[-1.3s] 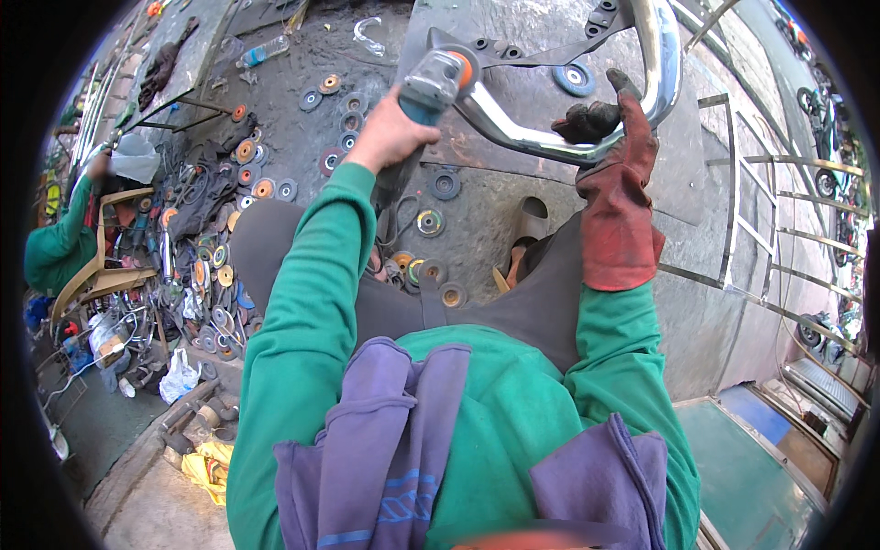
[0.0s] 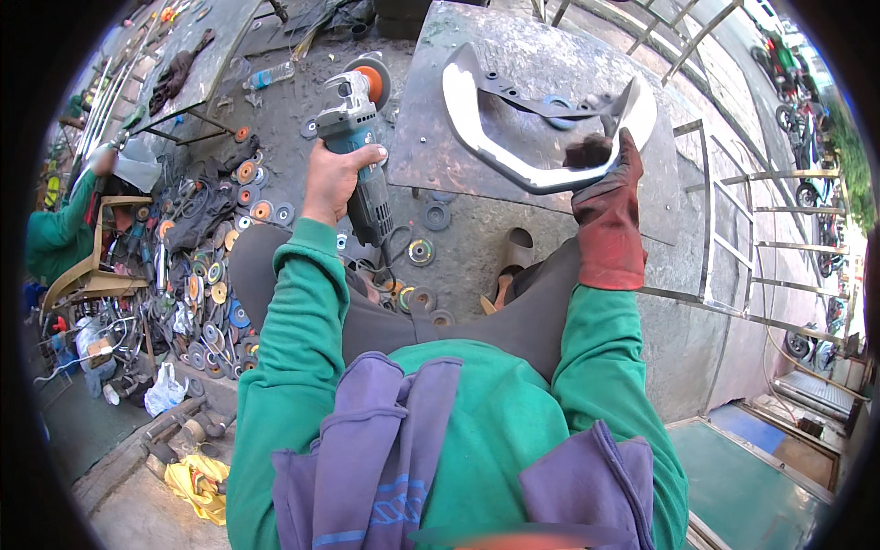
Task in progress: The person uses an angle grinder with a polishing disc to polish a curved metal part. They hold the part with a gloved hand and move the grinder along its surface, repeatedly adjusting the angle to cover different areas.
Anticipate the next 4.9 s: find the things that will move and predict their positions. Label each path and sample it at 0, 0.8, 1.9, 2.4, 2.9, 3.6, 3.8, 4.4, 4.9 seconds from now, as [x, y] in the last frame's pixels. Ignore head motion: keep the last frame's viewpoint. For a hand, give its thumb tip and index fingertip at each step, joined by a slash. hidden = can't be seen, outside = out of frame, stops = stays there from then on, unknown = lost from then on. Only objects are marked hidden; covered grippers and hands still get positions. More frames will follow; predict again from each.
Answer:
angle grinder with orange disc: [355, 137] [422, 178] [458, 185] [455, 191] [439, 179] [447, 174] [434, 163] [420, 160] [437, 177]
curved chrome grab rail: [547, 144] [536, 154] stops
left hand: [380, 152]/[366, 133] [430, 215]/[404, 176] [448, 222]/[427, 173] [444, 225]/[426, 180] [436, 215]/[412, 169] [440, 209]/[417, 162] [436, 203]/[411, 163] [430, 201]/[401, 157] [443, 216]/[419, 176]
right hand: [625, 132]/[596, 125] [608, 129]/[575, 123] stops

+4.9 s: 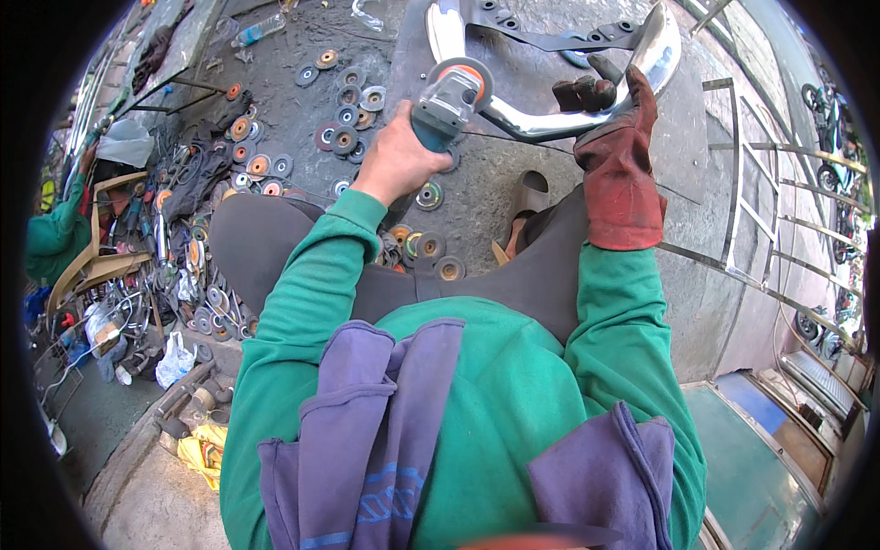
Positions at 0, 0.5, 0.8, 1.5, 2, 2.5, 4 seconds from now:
angle grinder with orange disc: [440, 117] [469, 138] [458, 129] [455, 130] [425, 115] [413, 101] [452, 120]
left hand: [448, 159]/[420, 116] [461, 182]/[436, 129] [458, 176]/[430, 120] [448, 175]/[421, 119] [435, 160]/[403, 111] [425, 141]/[398, 101] [448, 165]/[423, 117]

